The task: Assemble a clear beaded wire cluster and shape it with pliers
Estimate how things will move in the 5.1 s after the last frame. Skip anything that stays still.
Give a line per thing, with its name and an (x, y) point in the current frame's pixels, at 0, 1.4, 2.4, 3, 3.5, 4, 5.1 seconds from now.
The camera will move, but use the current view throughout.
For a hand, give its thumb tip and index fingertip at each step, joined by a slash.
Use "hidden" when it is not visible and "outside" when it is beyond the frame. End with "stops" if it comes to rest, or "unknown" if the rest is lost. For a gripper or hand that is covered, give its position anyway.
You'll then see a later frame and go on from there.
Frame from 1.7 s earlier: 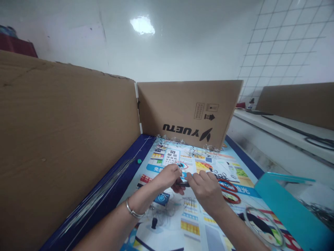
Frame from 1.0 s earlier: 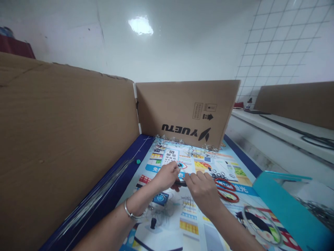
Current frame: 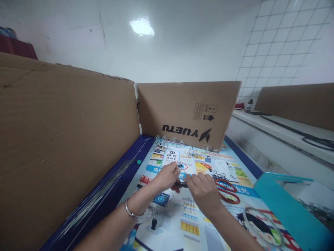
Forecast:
yellow-handled pliers: (184, 185) (197, 183) (198, 181) (196, 183) (195, 183) (197, 184) (193, 194)
clear beaded wire cluster: (177, 177) (180, 177) (194, 202) hidden hidden hidden hidden
clear beaded wire cluster: hidden hidden hidden hidden hidden (186, 211) (186, 192)
left hand: (182, 170)/(179, 174) (180, 171)/(181, 177) (191, 202)/(190, 207) outside outside (173, 224)/(178, 232) (174, 196)/(181, 202)
right hand: (189, 179)/(187, 177) (191, 185)/(194, 190) (190, 180)/(190, 182) (189, 181)/(190, 184) (188, 182)/(189, 186) (190, 189)/(190, 192) (194, 205)/(194, 207)

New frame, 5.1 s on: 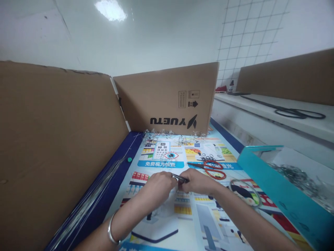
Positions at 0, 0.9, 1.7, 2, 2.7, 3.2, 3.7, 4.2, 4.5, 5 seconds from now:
yellow-handled pliers: (182, 180) (181, 170) (180, 172) (180, 172) (179, 176) (178, 177) (178, 177) (178, 177) (179, 179) (179, 180)
clear beaded wire cluster: (175, 179) (171, 176) (170, 177) (170, 177) (168, 174) (168, 174) (168, 174) (167, 175) stops
left hand: (165, 185)/(172, 189) (171, 172)/(171, 175) (171, 172)/(172, 173) (172, 170)/(172, 173) (168, 161)/(166, 169) (169, 162)/(167, 170) (169, 163)/(167, 171) (168, 165)/(167, 169) (168, 168)/(170, 172) (168, 170)/(169, 174)
right hand: (184, 190)/(184, 192) (173, 176)/(176, 179) (172, 176)/(174, 178) (172, 174)/(174, 178) (181, 170)/(181, 168) (180, 170)/(179, 168) (180, 171)/(178, 168) (184, 172)/(180, 174) (186, 179)/(184, 182) (185, 180)/(185, 183)

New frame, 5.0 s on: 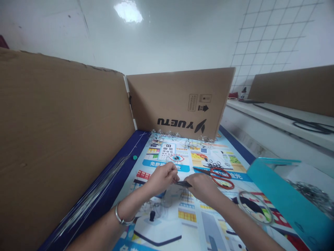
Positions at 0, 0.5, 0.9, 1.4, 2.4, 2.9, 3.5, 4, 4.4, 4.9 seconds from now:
yellow-handled pliers: (185, 184) (181, 185) (180, 187) (181, 186) (181, 184) (184, 188) (197, 172) stops
clear beaded wire cluster: (174, 180) (173, 179) (173, 180) (174, 180) (174, 177) (177, 184) (185, 185) (194, 197) hidden hidden
left hand: (175, 172)/(176, 176) (176, 172)/(175, 177) (178, 174)/(176, 178) (177, 174)/(176, 177) (176, 170)/(176, 175) (175, 180)/(179, 181) (181, 182)/(183, 187) (192, 198)/(191, 203) (186, 235)/(180, 237) outside
right hand: (191, 185)/(191, 188) (185, 177)/(182, 175) (185, 179)/(181, 175) (185, 179)/(181, 175) (189, 181)/(185, 184) (186, 189)/(188, 194) (190, 169)/(190, 176) stops

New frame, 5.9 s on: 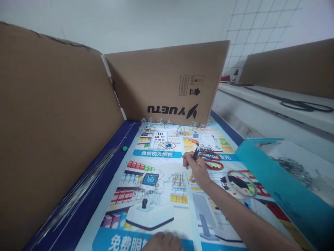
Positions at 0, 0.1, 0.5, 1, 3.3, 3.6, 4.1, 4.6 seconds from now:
yellow-handled pliers: (196, 156) (194, 158) (191, 161) (191, 161) (190, 159) (189, 158) stops
right hand: (187, 155)/(184, 158) (186, 156)/(182, 159) (183, 158)/(180, 162) (182, 160)/(177, 164) (182, 159)/(183, 159) (182, 160)/(183, 159) (181, 161)/(183, 161) (180, 162)/(182, 161)

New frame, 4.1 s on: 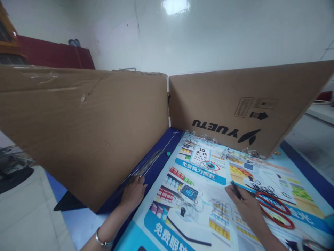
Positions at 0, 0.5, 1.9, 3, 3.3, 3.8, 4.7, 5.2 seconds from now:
yellow-handled pliers: (236, 192) (236, 192) (239, 190) (233, 189) (232, 190) (229, 188) (235, 196) (235, 196)
thin silver wire strand: hidden hidden hidden hidden hidden hidden (150, 172) (148, 184)
left hand: (144, 184)/(144, 184) (140, 182)/(140, 183) (137, 171)/(139, 174) (137, 170)/(137, 175) (137, 170)/(137, 174) (137, 166)/(137, 164) (149, 176)/(149, 174) (153, 181)/(154, 180)
right hand: (227, 190)/(228, 189) (225, 190)/(226, 189) (230, 187)/(229, 190) (231, 187)/(232, 190) (228, 190)/(228, 187) (232, 186)/(229, 185) outside outside

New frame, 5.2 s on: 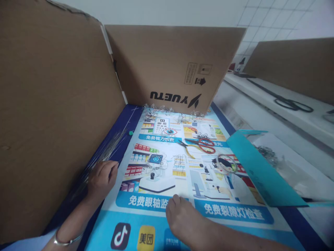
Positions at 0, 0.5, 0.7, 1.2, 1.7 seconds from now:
thin silver wire strand: (111, 171) (110, 169) (81, 166) (160, 175) hidden
left hand: (116, 166)/(118, 164) (115, 167)/(117, 165) (110, 166)/(113, 164) (147, 193)/(150, 195) unknown
right hand: (174, 217)/(172, 218) (174, 208)/(168, 202) (167, 204)/(164, 205) (170, 196)/(167, 198) (170, 194)/(168, 197)

